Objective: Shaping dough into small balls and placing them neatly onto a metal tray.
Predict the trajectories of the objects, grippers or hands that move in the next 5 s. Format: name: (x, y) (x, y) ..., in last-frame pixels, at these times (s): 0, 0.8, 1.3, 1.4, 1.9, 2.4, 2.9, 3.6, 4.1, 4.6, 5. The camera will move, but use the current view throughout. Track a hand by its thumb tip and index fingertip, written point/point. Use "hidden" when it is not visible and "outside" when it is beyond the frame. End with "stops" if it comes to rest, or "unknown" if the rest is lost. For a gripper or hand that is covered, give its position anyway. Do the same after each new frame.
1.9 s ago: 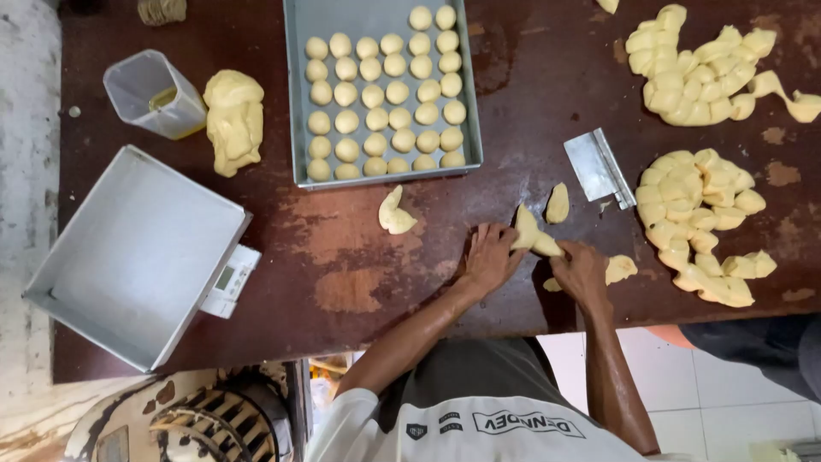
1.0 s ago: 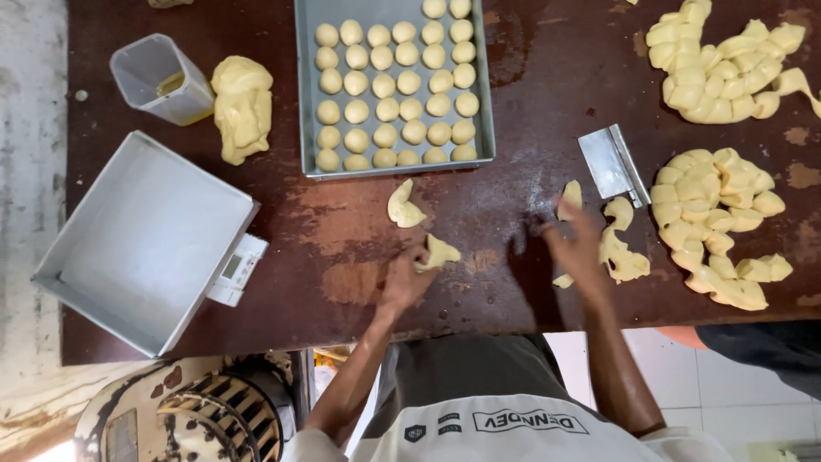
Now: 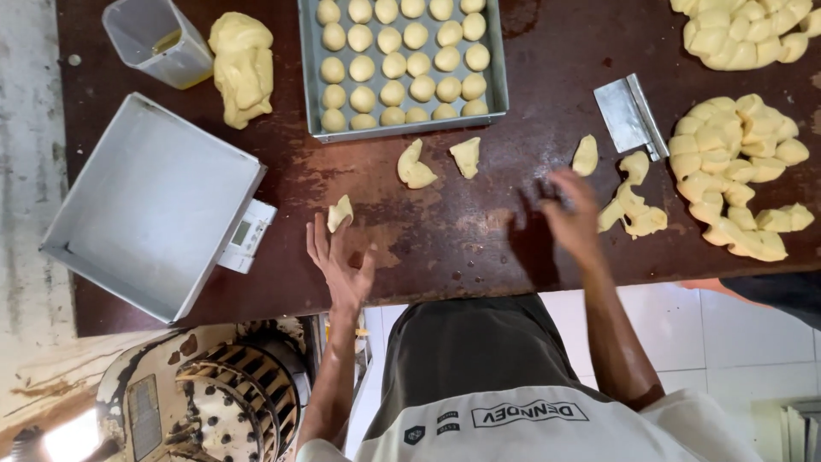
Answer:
small yellow dough piece: (414, 167) (414, 167) (414, 167) (414, 167) (414, 167) (414, 167) (414, 167) (414, 167) (405, 169) (397, 164) (412, 173)
small yellow dough piece: (467, 157) (467, 157) (467, 157) (467, 157) (467, 157) (467, 157) (467, 157) (467, 157) (467, 157) (467, 157) (452, 145)
small yellow dough piece: (609, 216) (574, 251) (531, 242) (525, 245) (399, 255) (465, 274) (394, 238) (347, 203) (339, 182) stops
small yellow dough piece: hidden hidden hidden hidden hidden hidden hidden hidden hidden (543, 157) (552, 126)
small yellow dough piece: (645, 219) (581, 292) (708, 235) (647, 179) stops
small yellow dough piece: (635, 166) (580, 201) (566, 207) (561, 209) (582, 205) (619, 198) stops
left hand: (378, 247)/(352, 220) (551, 243)/(578, 232) (519, 241)/(534, 208) (517, 247)/(520, 221) (393, 258)/(391, 247) (476, 273)/(478, 256) (402, 246)/(409, 233) (364, 198)/(353, 188) (393, 181)/(416, 153) (413, 198)/(411, 162) (418, 177)/(408, 159)
right hand: (540, 202)/(547, 177) (577, 290)/(586, 278) (737, 238)/(741, 217) (622, 217)/(652, 187) (585, 211)/(587, 198) (489, 262)/(481, 241) (542, 230)/(538, 214) (497, 156)/(495, 143) (404, 185)/(408, 169) (535, 168)/(543, 149) (447, 160)/(439, 149)

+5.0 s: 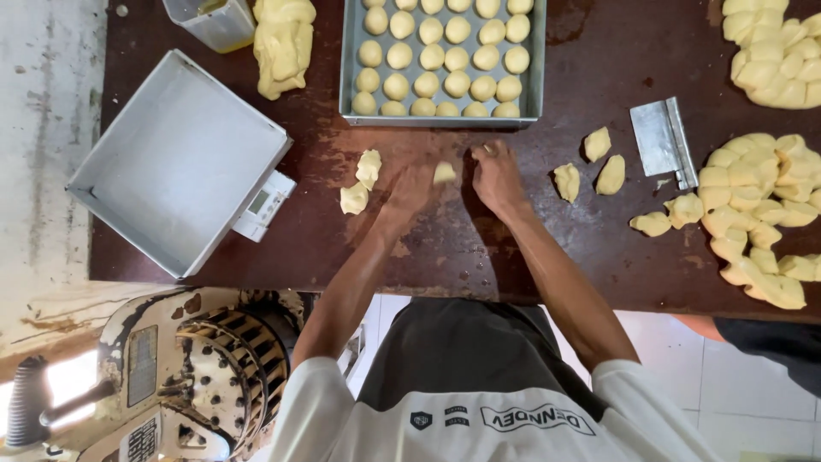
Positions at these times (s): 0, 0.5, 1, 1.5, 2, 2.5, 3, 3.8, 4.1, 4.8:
small yellow dough piece: (443, 173) (409, 241) (395, 244) (417, 234) hidden hidden hidden hidden hidden (408, 204)
small yellow dough piece: (486, 151) (529, 245) (522, 235) (515, 225) (508, 214) hidden hidden hidden hidden (522, 129)
left hand: (445, 178)/(438, 159) (414, 242)/(412, 231) (406, 245)/(402, 231) (441, 221)/(438, 212) (480, 242)/(482, 227) (497, 256)/(497, 241) (474, 285)/(481, 271) (484, 272)/(482, 259) (444, 229)/(444, 221) (426, 227)/(412, 183)
right hand: (477, 166)/(471, 154) (515, 260)/(514, 252) (501, 231)/(509, 229) (497, 206)/(501, 200) (491, 181)/(494, 177) (463, 184)/(472, 174) (463, 215)/(468, 207) (450, 189)/(458, 179) (499, 194)/(502, 191) (518, 144)/(527, 112)

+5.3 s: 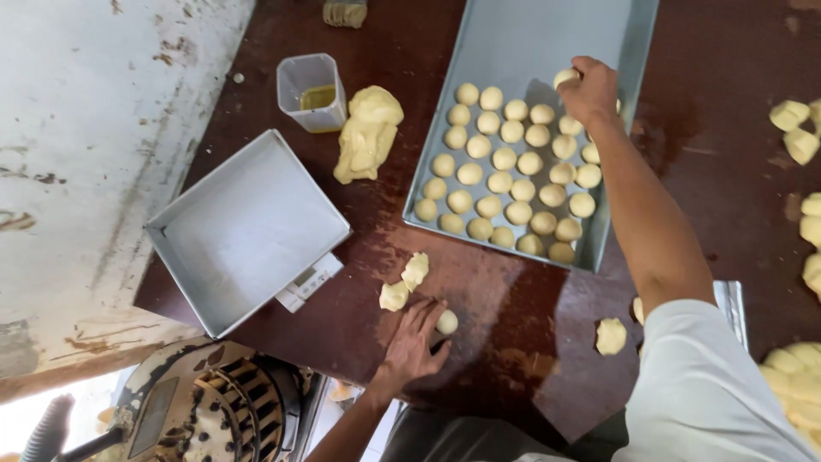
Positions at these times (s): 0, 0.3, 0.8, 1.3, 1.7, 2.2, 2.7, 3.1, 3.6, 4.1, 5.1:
small yellow dough piece: (445, 322) (446, 321) (478, 273) (522, 81) stops
small yellow dough piece: (566, 80) (552, 95) (555, 88) stops
small yellow dough piece: (394, 296) (394, 296) (394, 296) (394, 296) (394, 296) (442, 333) (503, 380) hidden hidden hidden (399, 316)
small yellow dough piece: (416, 269) (416, 269) (416, 269) (416, 269) (416, 269) (417, 250) (585, 364) (616, 404) hidden hidden (541, 350)
left hand: (446, 342)/(443, 302) (446, 335)/(447, 307) (496, 299)/(457, 253) (414, 308)/(393, 283) (414, 315)/(392, 285) (421, 259)/(406, 262) (524, 414)/(534, 354) (425, 352)/(422, 356) (472, 375)/(479, 345) (443, 388)/(448, 370) (415, 330)/(422, 308)
right hand: (572, 85)/(574, 64) (541, 97)/(559, 91) (481, 287)/(473, 267) (524, 81)/(527, 78) (545, 129)/(568, 103) (597, 357)/(607, 341) (589, 381)/(609, 358) (634, 407)/(617, 392) (488, 349)/(508, 321) (492, 357)/(497, 341) (528, 345)/(532, 338)

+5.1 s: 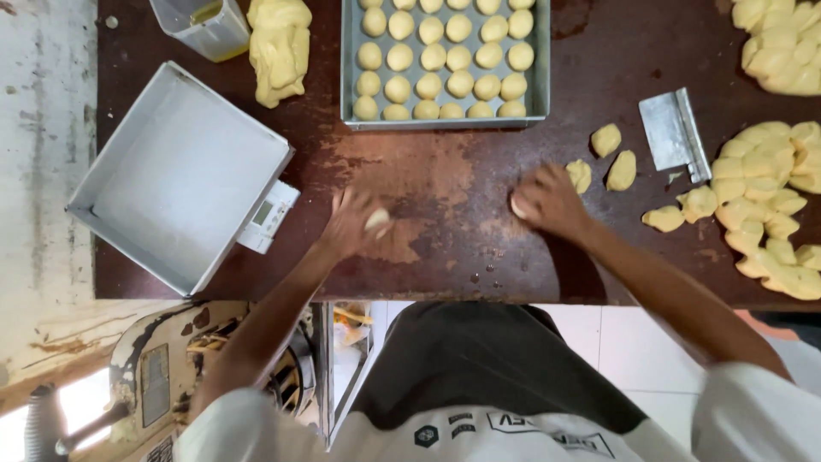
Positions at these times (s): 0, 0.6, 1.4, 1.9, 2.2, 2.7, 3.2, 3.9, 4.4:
small yellow dough piece: (376, 221) (384, 214) (395, 206) (402, 194) (402, 194) (400, 176) (395, 146) outside outside
small yellow dough piece: (518, 205) (527, 204) (539, 201) (516, 71) outside outside outside stops
left hand: (394, 226)/(395, 203) (446, 225)/(447, 211) (408, 211)/(397, 194) (416, 211)/(393, 168) (410, 205)/(390, 167) (403, 186)/(391, 156) (412, 155)/(364, 146) (400, 167)/(371, 164) (410, 172)/(374, 162)
right hand: (504, 204)/(507, 196) (464, 194)/(470, 183) (534, 203)/(545, 191) (515, 78)/(531, 52) outside outside (403, 145)/(384, 138) outside (504, 49)/(511, 22)

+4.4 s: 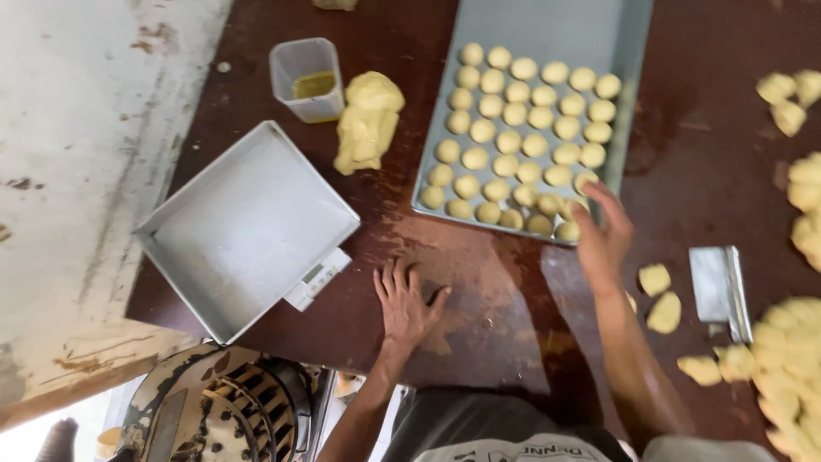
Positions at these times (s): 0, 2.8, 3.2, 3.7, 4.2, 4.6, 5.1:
left hand: (452, 288)/(419, 268) (503, 355)/(489, 333) (501, 326)/(476, 320) (509, 344)/(510, 320) (489, 349)/(489, 340) (500, 348)/(503, 327) (503, 349)/(504, 335)
right hand: (568, 208)/(580, 189) (522, 337)/(527, 323) (520, 310)/(535, 301) (519, 309)/(529, 302) (517, 317)/(524, 312) (523, 289)/(532, 291) (523, 305)/(531, 298)

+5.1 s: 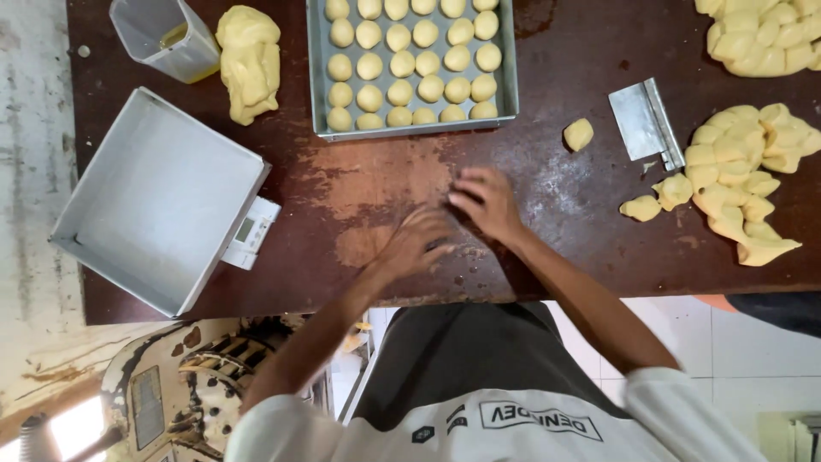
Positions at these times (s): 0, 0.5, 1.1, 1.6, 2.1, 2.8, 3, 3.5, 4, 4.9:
small yellow dough piece: hidden hidden (508, 215) (523, 211) (556, 23) outside outside stops
small yellow dough piece: hidden hidden (391, 237) (410, 202) (410, 202) (410, 202) (410, 202) (421, 218) outside hidden
left hand: (450, 242)/(449, 230) (433, 252)/(436, 241) (402, 242)/(405, 226) (416, 237)/(383, 194) (408, 227)/(379, 197) (404, 227)/(375, 199) (403, 226)/(374, 197) (436, 217)/(436, 206) outside outside
right hand: (457, 195)/(462, 185) (465, 214)/(468, 202) (497, 222)/(496, 207) (511, 215)/(522, 194) (561, 39)/(548, 6) outside (537, 15)/outside (550, 212)/(569, 185) (559, 214)/(579, 189) (553, 212)/(577, 187)

